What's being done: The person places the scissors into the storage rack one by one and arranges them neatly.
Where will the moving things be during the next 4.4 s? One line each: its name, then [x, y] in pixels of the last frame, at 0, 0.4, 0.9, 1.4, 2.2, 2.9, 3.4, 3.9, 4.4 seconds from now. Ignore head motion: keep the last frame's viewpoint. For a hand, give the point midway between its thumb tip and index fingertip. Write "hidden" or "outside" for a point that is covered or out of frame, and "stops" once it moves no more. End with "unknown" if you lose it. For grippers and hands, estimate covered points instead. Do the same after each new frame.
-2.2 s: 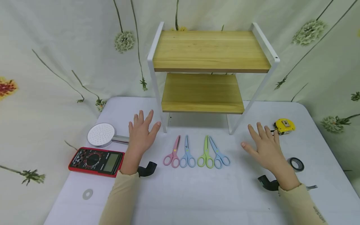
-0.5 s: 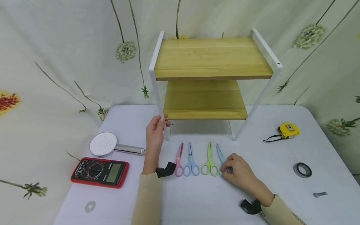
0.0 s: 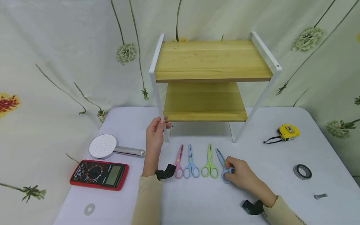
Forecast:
light blue scissors: [224, 165] [222, 153] [198, 88] [169, 59] stops
right hand: [220, 173] [214, 165] [189, 112] [156, 70] [156, 69] [157, 69] [164, 66] [203, 147] [205, 163]

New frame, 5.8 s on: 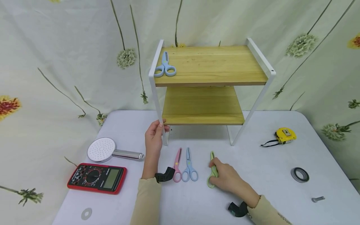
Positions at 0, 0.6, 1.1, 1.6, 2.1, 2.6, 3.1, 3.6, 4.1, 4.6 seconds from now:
light green scissors: [214, 169] [211, 168] [207, 161] [204, 113] [195, 59] [189, 64] stops
right hand: [204, 172] [202, 176] [200, 169] [199, 129] [182, 71] [178, 72] [178, 71] [180, 70] [193, 131] [188, 162]

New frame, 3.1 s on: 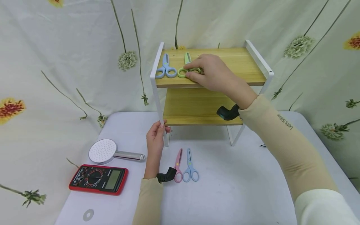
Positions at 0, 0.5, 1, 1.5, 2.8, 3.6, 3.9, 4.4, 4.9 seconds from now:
light blue scissors: [190, 166] [190, 166] [190, 166] [190, 166] [197, 164] [199, 159] [203, 143] [211, 66] [212, 62]
right hand: [178, 72] [180, 71] [193, 131] [188, 162] [189, 165] [192, 164] [195, 151] [202, 79] [200, 66]

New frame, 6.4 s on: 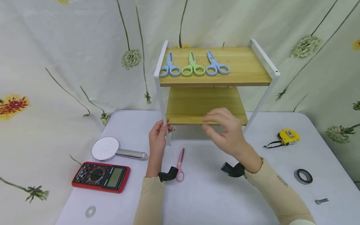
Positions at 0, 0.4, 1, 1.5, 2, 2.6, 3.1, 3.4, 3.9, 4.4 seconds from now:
pink scissors: [179, 165] [179, 165] [179, 164] [182, 166] [185, 168] [189, 166] [189, 165] [189, 166] [202, 155] [236, 80]
right hand: [196, 123] [179, 152] [171, 177] [174, 176] [180, 174] [182, 170] [183, 171] [183, 173] [196, 159] [226, 92]

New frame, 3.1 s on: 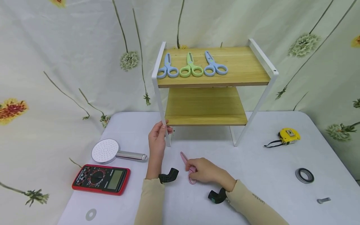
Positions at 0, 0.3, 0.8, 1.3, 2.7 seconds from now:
pink scissors: [189, 166] [190, 167] [202, 155] [234, 80] [234, 62]
right hand: [183, 172] [183, 174] [195, 160] [224, 92] [225, 65]

